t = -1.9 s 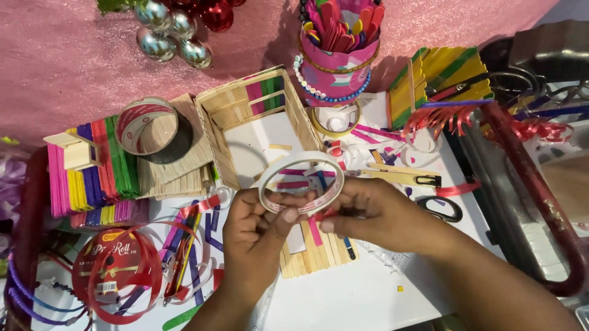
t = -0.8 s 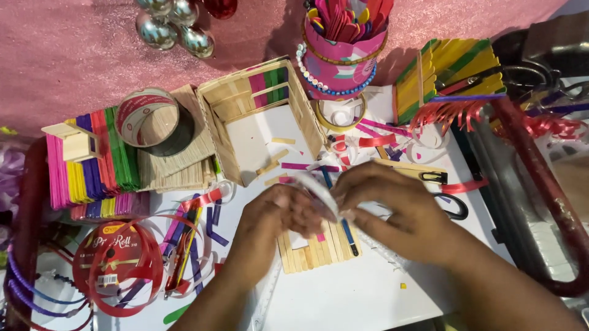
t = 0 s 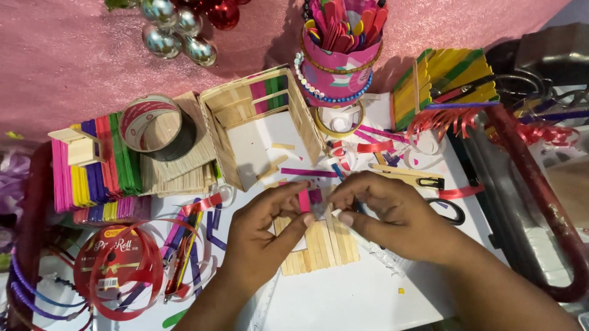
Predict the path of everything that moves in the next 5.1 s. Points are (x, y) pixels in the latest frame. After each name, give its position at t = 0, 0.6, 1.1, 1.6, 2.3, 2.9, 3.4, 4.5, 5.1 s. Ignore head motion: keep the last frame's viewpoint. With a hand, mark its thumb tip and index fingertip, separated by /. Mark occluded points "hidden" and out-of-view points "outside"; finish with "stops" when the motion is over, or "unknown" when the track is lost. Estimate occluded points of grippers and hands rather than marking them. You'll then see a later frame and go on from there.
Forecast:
white double-sided tape roll: (331, 219) (332, 223) (331, 227) (312, 253) hidden hidden (327, 225) (314, 200) (306, 201)
short pink craft stick piece: (305, 200) (312, 212) (309, 209) (312, 208) hidden hidden (333, 229) (315, 189) (307, 189)
left hand: (310, 218)/(304, 185) (310, 220)/(305, 209) (305, 214)/(300, 202) (308, 216)/(303, 204) (321, 226)/(302, 210) (309, 218)/(291, 207) (307, 219)/(304, 209) (304, 180)/(303, 172) (296, 184)/(295, 176)
right hand: (343, 217)/(334, 203) (337, 217)/(331, 208) (336, 219)/(323, 204) (347, 229)/(322, 227) (329, 232)/(312, 217) (322, 228)/(316, 210) (343, 228)/(330, 215) (327, 194)/(323, 186) (320, 196)/(317, 190)

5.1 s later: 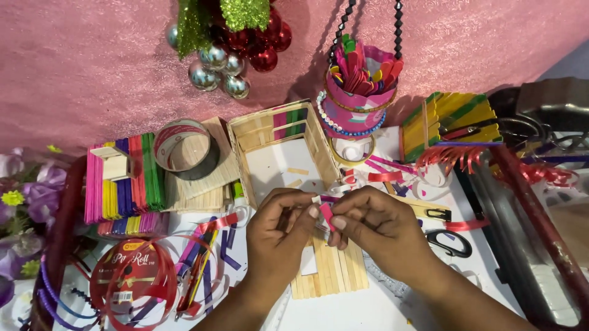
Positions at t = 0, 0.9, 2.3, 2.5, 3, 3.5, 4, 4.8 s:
white double-sided tape roll: (323, 226) (326, 234) (330, 236) (332, 236) (330, 237) (331, 238) stops
short pink craft stick piece: (328, 216) (327, 214) (330, 216) (331, 217) (329, 218) (329, 218) (330, 220) (343, 211)
left hand: (314, 209)/(313, 201) (321, 215)/(321, 199) (322, 219)/(323, 198) (323, 221)/(324, 198) (322, 217)/(324, 201) stops
right hand: (336, 223)/(334, 216) (337, 222)/(334, 214) (338, 220)/(336, 217) (337, 219)/(337, 218) (335, 223)/(336, 219) (336, 224)/(335, 219) (335, 225)/(337, 221) (347, 215)/(345, 214)

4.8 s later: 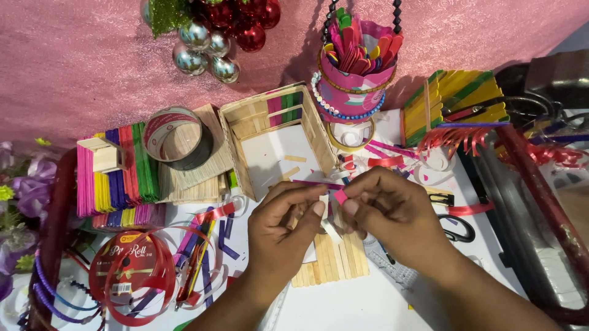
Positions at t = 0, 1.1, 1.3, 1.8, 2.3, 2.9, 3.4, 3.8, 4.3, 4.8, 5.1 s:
white double-sided tape roll: (332, 228) (327, 224) (328, 224) (328, 225) (330, 238) (331, 238) (334, 242) (330, 248) (333, 250) stops
short pink craft stick piece: (341, 198) (329, 208) (329, 208) (330, 208) (333, 214) (336, 217) (344, 213) (350, 207) (349, 205) stops
left hand: (321, 206)/(323, 190) (320, 203)/(323, 186) (320, 204)/(323, 185) (321, 206)/(327, 188) (326, 209)/(330, 192) (328, 212)/(336, 192) (337, 222)/(348, 205) (336, 220)/(347, 215) (338, 219)/(350, 221) stops
right hand: (345, 202)/(343, 201) (335, 216)/(338, 210) (334, 214)/(337, 210) (335, 212)/(336, 209) (337, 211)/(342, 211) (340, 206)/(343, 208) (353, 202)/(357, 205) (360, 196)/(364, 198) (358, 194)/(362, 196) stops

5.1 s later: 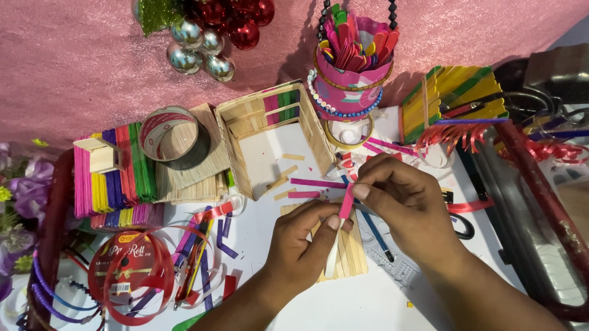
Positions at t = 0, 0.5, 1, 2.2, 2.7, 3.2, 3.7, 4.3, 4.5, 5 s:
white double-sided tape roll: (330, 251) (329, 252) (321, 252) (335, 250) (328, 232) (333, 256) (354, 263) (353, 268) (352, 270) (322, 274)
short pink craft stick piece: (347, 201) (347, 200) (343, 199) hidden (308, 190) (296, 191) (311, 200) (333, 207) (336, 213) (329, 208)
black-handled scissors: (459, 225) (459, 225) (459, 225) (459, 225) (459, 225) (459, 225) (459, 225) (459, 225) (459, 225) (412, 226)
left hand: (335, 216)/(349, 221) (336, 218)/(351, 221) (337, 218)/(342, 223) (334, 226)/(341, 226) (298, 192)/(305, 194) (292, 198)/(294, 202) (313, 212)/(318, 202) (339, 237)/(338, 199) (341, 236)/(341, 209) (336, 236)/(337, 201)
right hand: (356, 189)/(360, 192) (355, 188)/(359, 191) (339, 210)/(341, 212) (346, 218)/(350, 215) (347, 222)/(330, 208) (353, 245)/(340, 217) (357, 232)/(346, 219) (356, 239)/(355, 229) (363, 244)/(353, 232) (447, 247)/(442, 220)

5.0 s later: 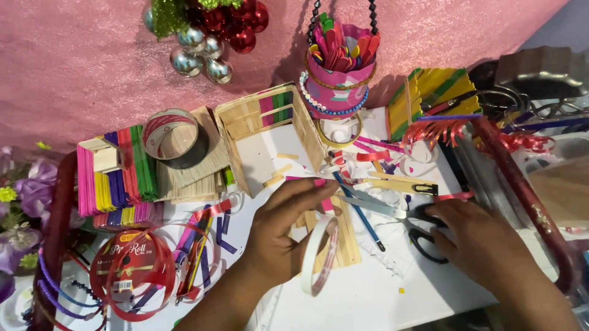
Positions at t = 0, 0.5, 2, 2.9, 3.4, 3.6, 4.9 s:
white double-sided tape roll: (319, 255) (310, 253) (300, 265) (303, 261) (304, 249) (307, 247) (353, 199)
short pink craft stick piece: (324, 195) (320, 192) (320, 201) (319, 196) (312, 184) (312, 184) (313, 172)
black-handled scissors: (401, 215) (407, 223) (404, 239) (406, 238) (421, 201) (414, 197) (403, 190)
left hand: (331, 221)/(331, 187) (324, 221)/(332, 186) (317, 225)/(333, 195) (312, 224)/(331, 189) (313, 216)/(320, 176) (308, 212)/(320, 179) (310, 207)/(320, 172)
right hand: (435, 236)/(430, 211) (436, 256)/(420, 212) (438, 268)/(408, 230) (441, 264)/(411, 230) (433, 231)/(440, 205) (428, 225)/(427, 198) (377, 230)/(372, 220)

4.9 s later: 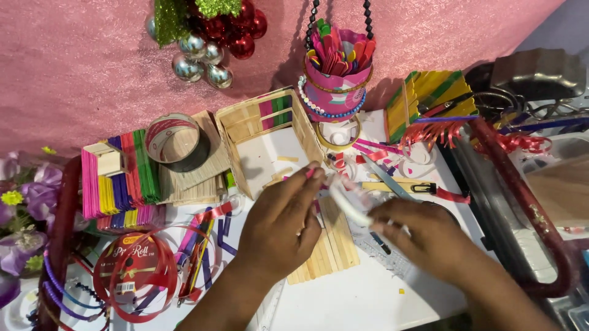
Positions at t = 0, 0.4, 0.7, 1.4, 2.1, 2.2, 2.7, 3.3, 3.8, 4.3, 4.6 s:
white double-sided tape roll: (351, 200) (354, 131) (347, 135) stops
short pink craft stick piece: (311, 174) (300, 182) (302, 189) (310, 185) (281, 191) (280, 198) (282, 208) (289, 212) (290, 212) (293, 207) (286, 210)
black-handled scissors: (400, 191) (400, 191) (400, 191) (415, 202) (407, 174) (383, 185) (334, 213) stops
left hand: (309, 209)/(318, 174) (293, 189)/(285, 171) (299, 190)/(300, 183) (299, 193)/(296, 190) (273, 199)/(282, 192) (283, 204)/(293, 192) (292, 207)/(302, 199) (299, 211)/(310, 203) (300, 211)/(309, 203) (299, 205)/(313, 200) (296, 209)/(307, 198)
right hand: (376, 231)/(371, 221) (368, 156)/(365, 151) (394, 176)/(395, 170) (432, 240)/(429, 201) (421, 213)/(417, 176) (397, 220)/(390, 182) (348, 263)/(339, 212) (347, 260)/(339, 211) (348, 257)/(340, 211) (353, 262)/(347, 215) (351, 257)/(343, 211)

